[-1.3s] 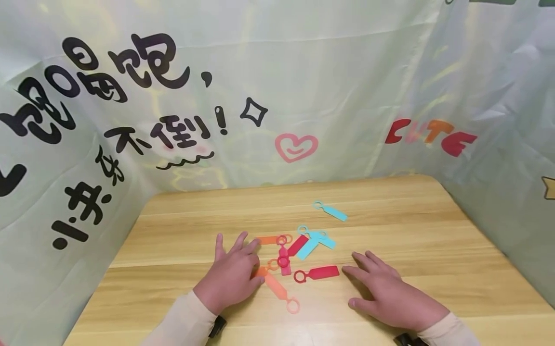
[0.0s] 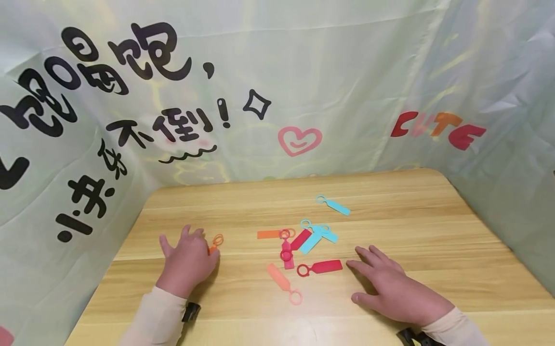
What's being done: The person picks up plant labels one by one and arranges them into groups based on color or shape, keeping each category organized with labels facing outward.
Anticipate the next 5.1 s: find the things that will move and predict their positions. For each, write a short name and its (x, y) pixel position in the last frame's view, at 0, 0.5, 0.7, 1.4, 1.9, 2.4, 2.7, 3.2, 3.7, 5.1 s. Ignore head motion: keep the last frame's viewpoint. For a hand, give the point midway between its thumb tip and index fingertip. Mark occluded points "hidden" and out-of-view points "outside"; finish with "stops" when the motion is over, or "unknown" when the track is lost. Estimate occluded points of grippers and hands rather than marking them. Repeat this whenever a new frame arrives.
orange plant label: (212, 249) (201, 252) stops
orange plant label: (282, 281) (282, 281) (282, 281) (282, 281) (282, 275) (282, 274) (283, 274) (278, 284) (278, 285) (246, 278)
left hand: (213, 260) (203, 261) (200, 257) (201, 261) stops

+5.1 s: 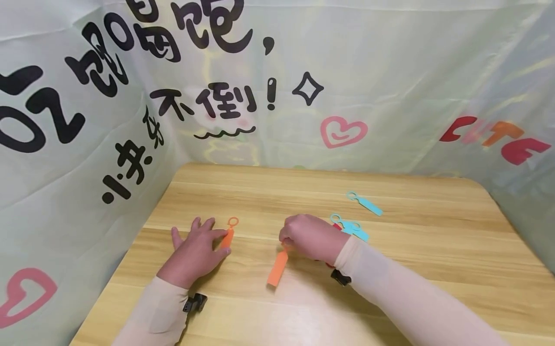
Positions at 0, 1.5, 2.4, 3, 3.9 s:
orange plant label: (279, 265) (243, 241) stops
right hand: (294, 247) (249, 224) (299, 222) (310, 230) (306, 233)

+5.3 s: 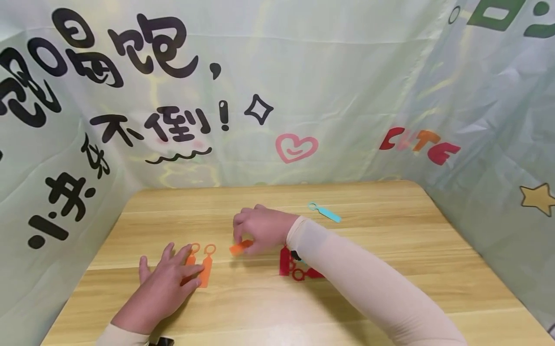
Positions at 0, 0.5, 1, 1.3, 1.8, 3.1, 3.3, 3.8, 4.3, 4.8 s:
orange plant label: (244, 247) (230, 263) (225, 274) (224, 273) (225, 268) stops
red plant label: (284, 261) (284, 261) (284, 261) (284, 261) (284, 261) (284, 261) (290, 258) (285, 258) (281, 250) (275, 248)
left hand: (208, 278) (208, 277) (208, 278) (208, 278) (209, 278) (215, 275) (221, 277) (229, 275) stops
right hand: (246, 251) (236, 266) (230, 271) (228, 272) (228, 256) (290, 242) (290, 244) (292, 246) (287, 239) (280, 235)

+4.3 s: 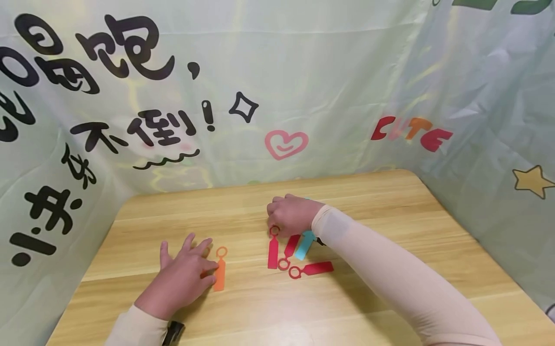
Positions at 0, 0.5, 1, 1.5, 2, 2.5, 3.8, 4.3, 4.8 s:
red plant label: (273, 250) (268, 248) (252, 245) (245, 243) stops
pinkish-red plant label: (290, 248) (290, 248) (290, 248) (290, 248) (290, 248) (290, 250) (278, 239) (268, 236) (261, 238)
right hand: (281, 237) (274, 234) (258, 230) (250, 231) (266, 232) (290, 239) (296, 249) (280, 251) (271, 253)

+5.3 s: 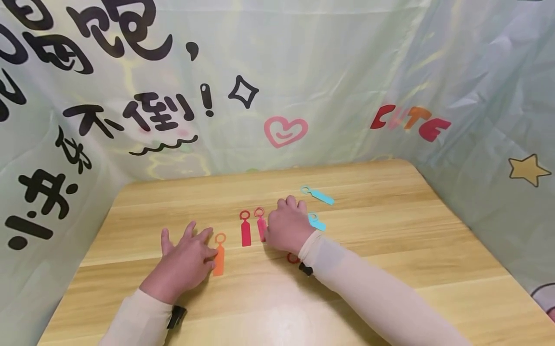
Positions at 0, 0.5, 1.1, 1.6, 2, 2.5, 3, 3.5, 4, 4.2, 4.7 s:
red plant label: (296, 258) (296, 258) (315, 253) (314, 256) (310, 254) (288, 233) (276, 224) stops
right hand: (278, 234) (311, 236) (328, 256) (331, 261) (327, 262) (301, 245) (289, 234) (287, 234) (288, 234) (293, 228) (326, 202)

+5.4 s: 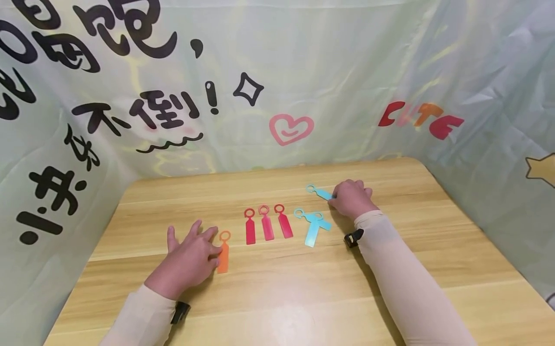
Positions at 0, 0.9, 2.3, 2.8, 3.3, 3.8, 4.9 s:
light blue plant label: (323, 194) (353, 194) (358, 198) stops
light blue plant label: (313, 231) (313, 231) (312, 229) (314, 214) (325, 202) (350, 196) (371, 196)
right hand: (335, 205) (365, 206) (320, 241) (327, 232) (336, 220) (361, 213) (382, 207)

